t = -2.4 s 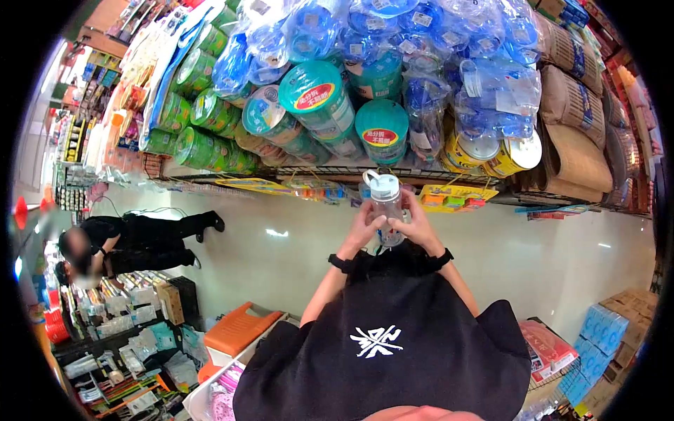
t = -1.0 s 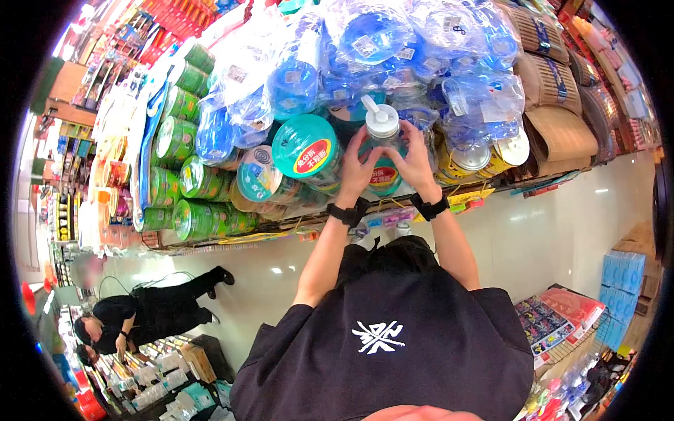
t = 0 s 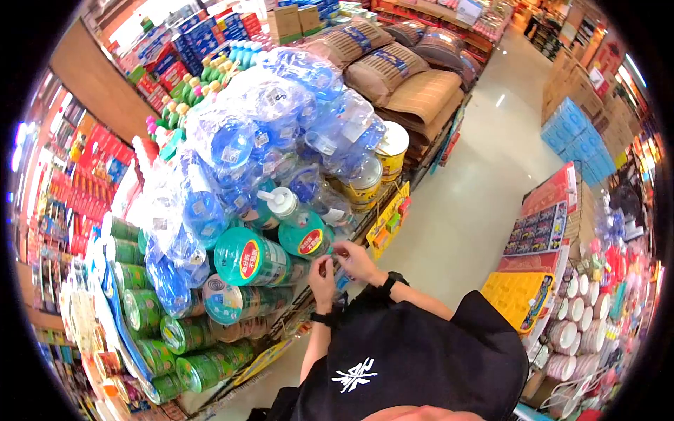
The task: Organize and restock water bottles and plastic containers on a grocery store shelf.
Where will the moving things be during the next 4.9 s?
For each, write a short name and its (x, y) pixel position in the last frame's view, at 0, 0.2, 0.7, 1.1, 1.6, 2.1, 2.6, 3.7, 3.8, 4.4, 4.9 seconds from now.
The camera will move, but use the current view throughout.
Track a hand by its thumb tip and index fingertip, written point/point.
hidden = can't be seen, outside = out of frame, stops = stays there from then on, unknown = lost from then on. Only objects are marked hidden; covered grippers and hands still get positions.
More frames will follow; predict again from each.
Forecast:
left hand: (329, 258)/(328, 256) (341, 269)/(342, 268) (359, 281)/(359, 280) (402, 264)/(401, 264) (467, 253)/(467, 260) (499, 253)/(497, 251) (519, 229)/(517, 227) (544, 194)/(540, 194) (552, 196)/(549, 195) (563, 197)/(561, 196) (569, 177)/(567, 178)
right hand: (337, 253)/(336, 240) (348, 268)/(345, 260) (367, 285)/(367, 276) (405, 276)/(406, 267) (480, 259)/(484, 249) (511, 257)/(513, 252) (526, 234)/(527, 233) (551, 200)/(552, 201) (558, 200)/(559, 201) (566, 198)/(565, 199) (570, 180)/(570, 181)

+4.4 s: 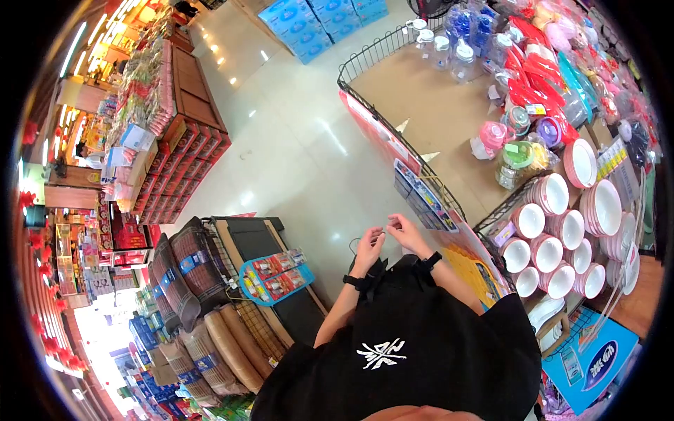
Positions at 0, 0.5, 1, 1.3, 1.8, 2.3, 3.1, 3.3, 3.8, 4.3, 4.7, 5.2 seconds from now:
large clear bottle in plastic wrap: (462, 61) (462, 61) (462, 61) (462, 61) (462, 61) (464, 62) (459, 55) (455, 58) (422, 61) (357, 89) (322, 116) (292, 152)
left hand: (383, 233)/(380, 226) (357, 182)/(358, 177) (336, 139)/(340, 136) (366, 107)/(370, 104) (409, 91)/(410, 92) (403, 88)/(403, 89) (401, 88)/(401, 91) (404, 86)/(404, 89) (400, 76)/(396, 74) (360, 96)/(357, 84) (323, 120)/(320, 105) (298, 155)/(292, 147)
right hand: (388, 225)/(389, 215) (362, 183)/(365, 174) (339, 141)/(344, 134) (378, 103)/(383, 97) (461, 68)/(483, 66) (462, 69)/(480, 66) (454, 59)/(470, 55) (451, 63)/(465, 59) (425, 69)/(435, 68) (366, 90)/(372, 83) (330, 117)/(334, 110) (287, 149)/(290, 140)

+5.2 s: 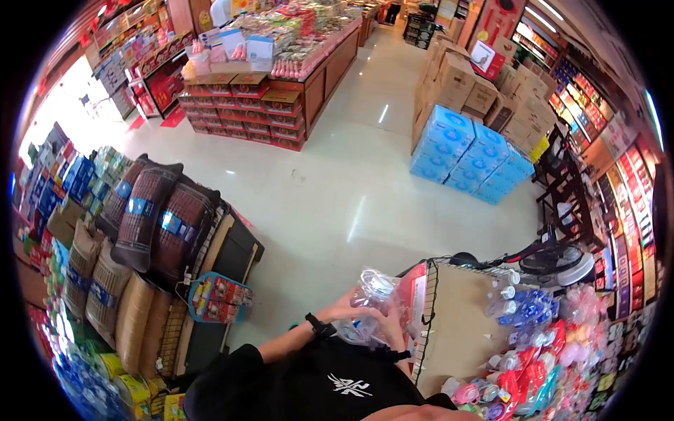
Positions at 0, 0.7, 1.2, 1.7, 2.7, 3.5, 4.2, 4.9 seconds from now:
large clear bottle in plastic wrap: (365, 306) (307, 299) (260, 298) (228, 274) (207, 307) (187, 390) outside outside
left hand: (364, 308)/(362, 284) (304, 299)/(304, 281) (257, 299)/(255, 285) (224, 274)/(220, 267) (200, 308)/(200, 311) (186, 393)/(183, 391) outside outside
right hand: (368, 306)/(373, 293) (309, 298)/(316, 283) (257, 299)/(268, 277) (225, 274)/(226, 257) (206, 306)/(198, 298) (188, 390)/(182, 384) outside/(174, 417) outside

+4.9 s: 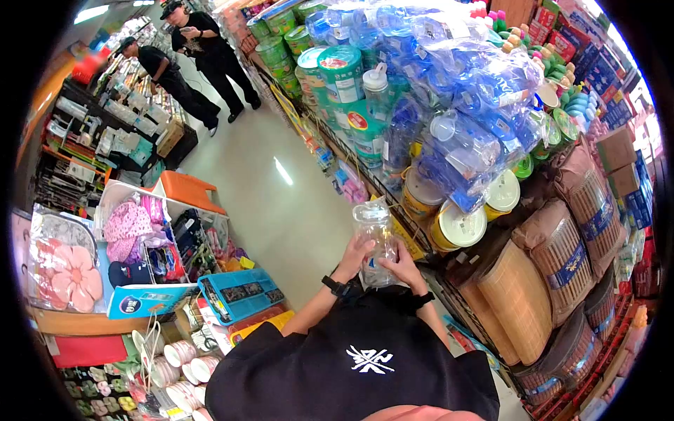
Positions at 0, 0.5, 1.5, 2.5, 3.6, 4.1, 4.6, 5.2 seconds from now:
large clear bottle in plastic wrap: (376, 244) (361, 204) (287, 79) (285, 42) (338, 5) (337, 7) (333, 5) (325, 6)
left hand: (371, 239)/(370, 226) (354, 196)/(358, 188) (279, 78)/(289, 77) (281, 35)/(288, 36) outside/(336, 1) (337, 1)/(338, 3) outside (308, 33)/(302, 17)
right hand: (379, 258)/(389, 235) (359, 223)/(372, 200) (283, 100)/(310, 86) (289, 92)/(308, 85) (298, 104)/(313, 99) (295, 105)/(310, 101) (293, 111)/(309, 108) (300, 117)/(313, 114)

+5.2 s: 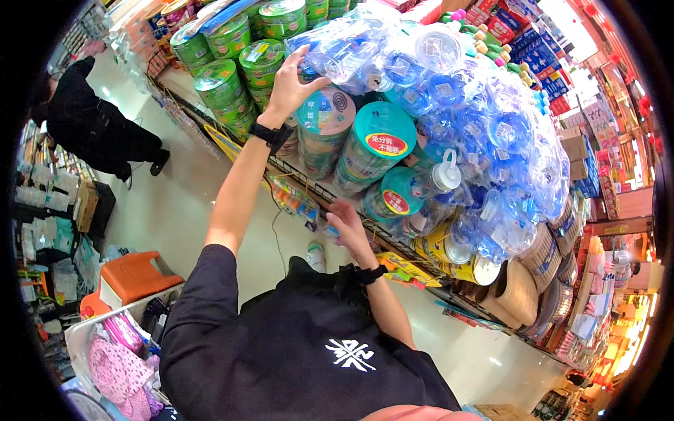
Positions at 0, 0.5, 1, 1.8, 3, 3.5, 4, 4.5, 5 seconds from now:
large clear bottle in plastic wrap: (363, 34) (365, 31) (361, 37) (355, 36) (343, 40) (351, 39) (356, 40) stops
blue bottle in plastic wrap: (326, 57) (329, 48) (323, 49) (324, 51) (324, 39) (324, 42) (323, 41) (328, 45) (317, 46)
left hand: (331, 78)/(309, 42) (334, 53)/(321, 33) (339, 53)/(324, 31) (325, 65)/(307, 45) (306, 46)/(301, 27) (303, 56)/(300, 33) (300, 66)/(295, 33) (303, 45)/(298, 36) (296, 50)/(291, 40)
right hand: (329, 213)/(335, 197) (332, 217)/(338, 202) (321, 223)/(329, 207) (332, 223)/(337, 205) (295, 56)/(332, 32) (304, 48)/(338, 33) (309, 44)/(342, 28) (313, 45)/(347, 28) (315, 47)/(344, 29)

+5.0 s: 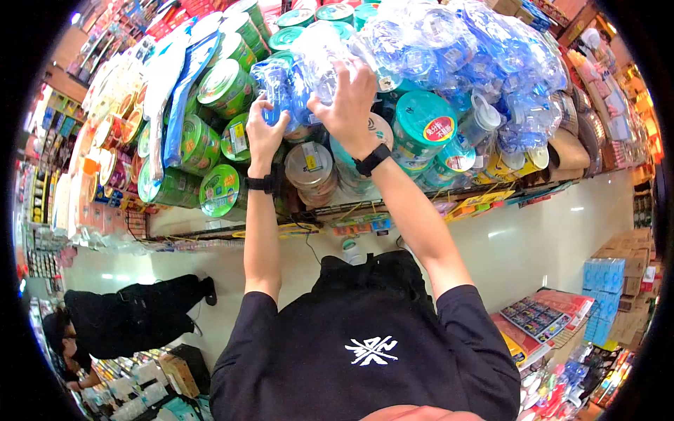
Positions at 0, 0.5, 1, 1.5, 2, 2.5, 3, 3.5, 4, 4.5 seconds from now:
left hand: (285, 108)/(270, 103) (291, 109)/(263, 94) (369, 211)/(369, 209) (442, 246)/(441, 241) (496, 269)/(494, 267) (513, 285)/(511, 283) (541, 284)/(537, 283) (547, 289)/(545, 287) (558, 312)/(557, 308) (564, 314)/(562, 311)
right hand: (316, 92)/(338, 56) (316, 99)/(348, 57) (396, 205)/(398, 195) (444, 249)/(447, 240) (495, 282)/(494, 280) (510, 294)/(507, 295) (542, 294)/(539, 295) (553, 298)/(551, 299) (564, 317)/(565, 316) (566, 316)/(565, 316)

